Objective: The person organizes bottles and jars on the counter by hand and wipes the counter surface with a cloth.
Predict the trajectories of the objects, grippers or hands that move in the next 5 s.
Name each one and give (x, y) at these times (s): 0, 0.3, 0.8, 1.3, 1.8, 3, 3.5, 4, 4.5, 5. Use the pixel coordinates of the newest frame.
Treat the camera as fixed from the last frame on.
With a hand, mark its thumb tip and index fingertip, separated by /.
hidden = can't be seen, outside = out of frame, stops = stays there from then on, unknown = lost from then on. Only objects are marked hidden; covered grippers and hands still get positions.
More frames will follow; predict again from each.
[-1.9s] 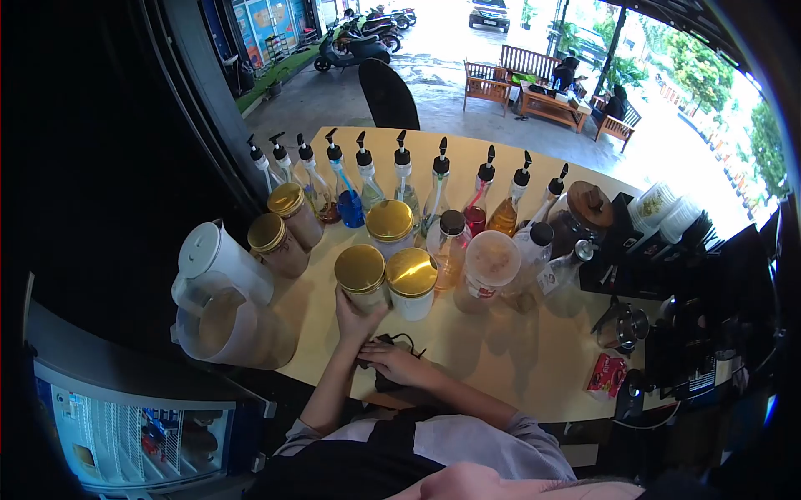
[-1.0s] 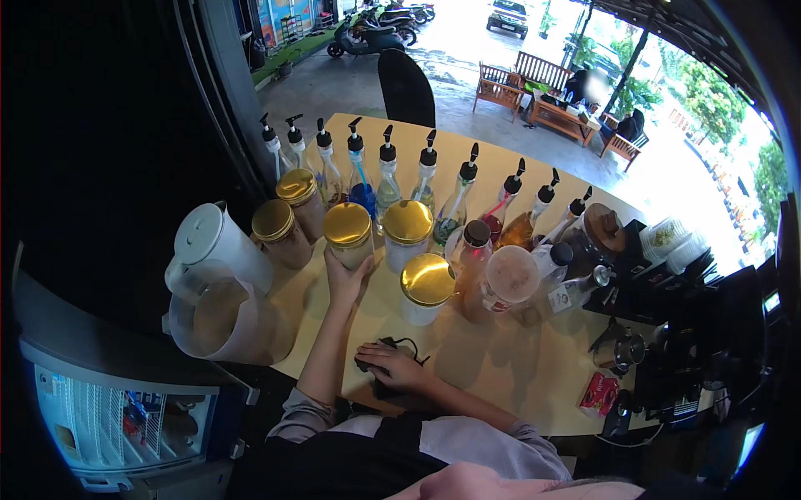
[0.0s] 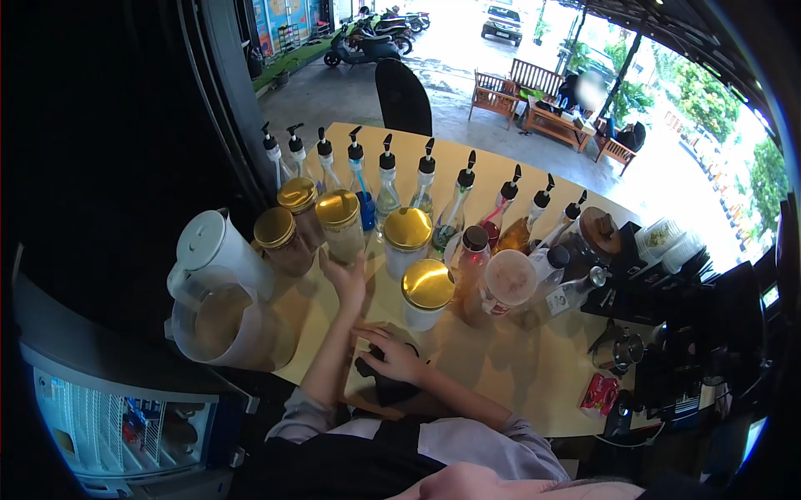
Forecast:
gold-lidded jar of lavender-white powder: (407, 239) (407, 239) (403, 244) (361, 274) (312, 261) (314, 254) stops
gold-lidded jar of white powder: (425, 295) (425, 295) (425, 295) (425, 295) (425, 295) (425, 295) (425, 295) (422, 296) (381, 264) (374, 233)
left hand: (363, 253)/(326, 242) (402, 276)/(375, 244) (417, 265)/(391, 237) (377, 294)/(350, 272) (340, 277)/(304, 265) (344, 282)/(304, 274) (422, 336)/(396, 299) (434, 322)/(407, 287) (387, 275)/(372, 261) (385, 255)/(363, 242)
right hand: (364, 351)/(355, 331) (377, 342)/(376, 322) (358, 340)/(363, 307) (346, 312)/(368, 278) (337, 256)/(364, 227) (334, 284)/(355, 255) (409, 350)/(419, 324) (412, 341)/(446, 309) (372, 290)/(410, 255) (370, 259)/(400, 228)

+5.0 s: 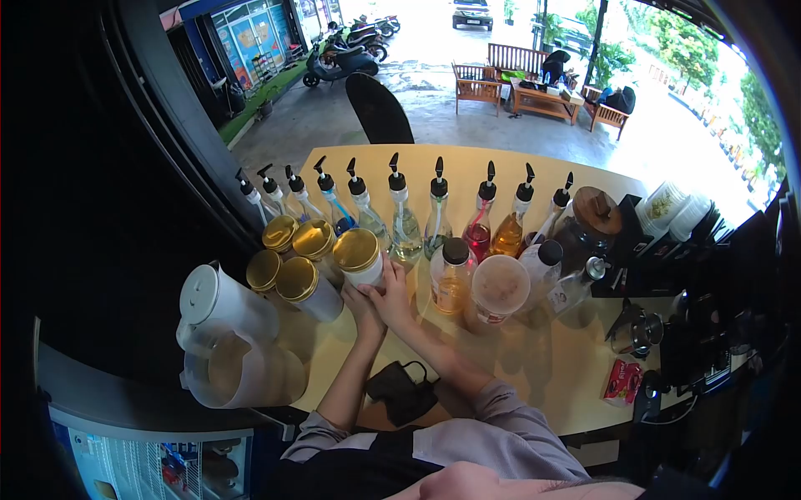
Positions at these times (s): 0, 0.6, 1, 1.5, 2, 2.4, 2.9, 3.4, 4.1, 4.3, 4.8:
black-capped bottle with orange label: (452, 276) (452, 276) (452, 276) (454, 279) (432, 284) (382, 305) (347, 293) stops
left hand: (377, 278)/(353, 268) (386, 285)/(344, 273) (424, 316)/(388, 284) (467, 304)/(441, 268) (445, 308)/(422, 282) (403, 324)/(378, 300) (373, 319)/(346, 306) (371, 314)/(336, 305) (368, 314)/(330, 305) (367, 327)/(336, 313) (436, 366)/(425, 333)
right hand: (361, 284)/(386, 249) (362, 279)/(385, 247) (403, 321)/(417, 290) (442, 341)/(454, 314) (417, 349)/(435, 313) (381, 330)/(410, 285) (360, 317)/(371, 282) (362, 314)/(371, 280) (365, 311)/(368, 283) (379, 316)/(380, 298) (440, 336)/(435, 337)

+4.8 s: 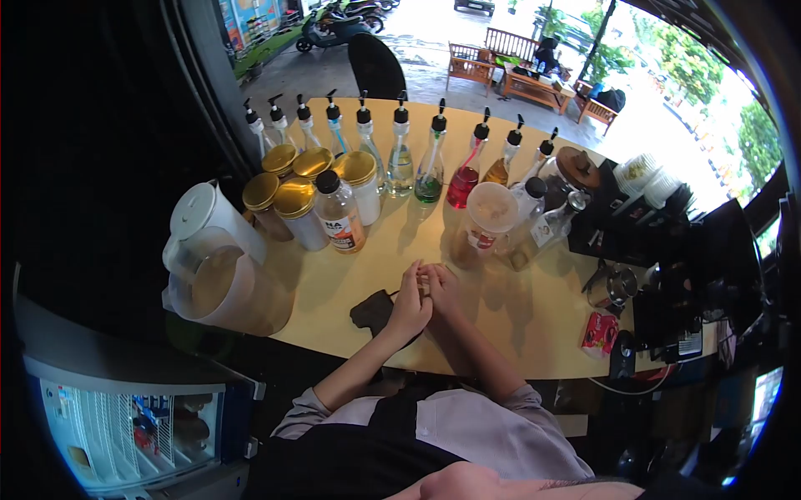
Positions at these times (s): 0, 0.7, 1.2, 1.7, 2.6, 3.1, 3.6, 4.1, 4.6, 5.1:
translucent lidded plastic tub with red label: (488, 217) (488, 217) (486, 220) (462, 247) (438, 275) stops
black-capped clear bottle with white label: (526, 207) (526, 207) (526, 207) (526, 207) (514, 210) (471, 203) (409, 202) (397, 182) stops
left hand: (424, 292)/(415, 258) (502, 294)/(500, 257) (486, 257)/(451, 215) (459, 286)/(441, 243) (391, 291)/(398, 263) (408, 261)/(406, 237) (411, 255)/(386, 223) (412, 245)/(384, 218) (406, 245)/(380, 221) (409, 246)/(379, 215)
right hand: (427, 265)/(423, 268) (539, 259)/(564, 252) (502, 242)/(522, 222) (518, 234)/(530, 206) (511, 186)/(543, 175) (470, 181)/(492, 164) (402, 227)/(417, 185) (393, 211)/(413, 175) (400, 213)/(411, 177) (398, 213)/(414, 184)

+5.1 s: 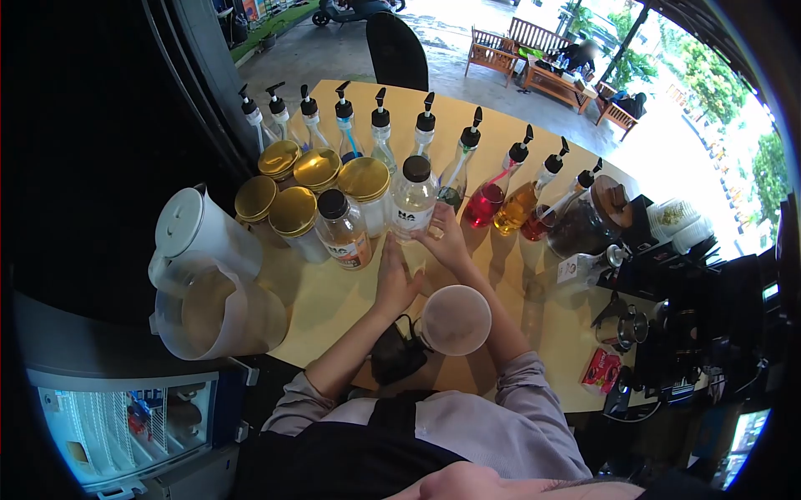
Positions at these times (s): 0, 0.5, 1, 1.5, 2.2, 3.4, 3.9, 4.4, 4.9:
translucent lidded plastic tub with red label: (454, 321) (454, 321) (453, 319) (463, 335) (449, 350) (445, 341) (440, 337) (455, 328) (355, 283)
square glass bottle with silver pump: (586, 269) (586, 269) (586, 269) (546, 255) (431, 233) (387, 236) stops
left hand: (420, 268)/(389, 231) (421, 269)/(391, 234) (447, 357)/(441, 298) (452, 369)/(452, 320) (441, 381)/(437, 333) (441, 371)/(428, 327) (437, 368)/(424, 325) (453, 358)/(435, 321) (381, 326)/(352, 287)
right hand: (411, 231)/(432, 198) (422, 231)/(428, 213) (549, 275)/(600, 286) (512, 262)/(538, 259) (412, 257)/(440, 233) (389, 257)/(407, 243) (386, 258)/(403, 260) (421, 283)/(419, 274) (434, 316)/(439, 302)

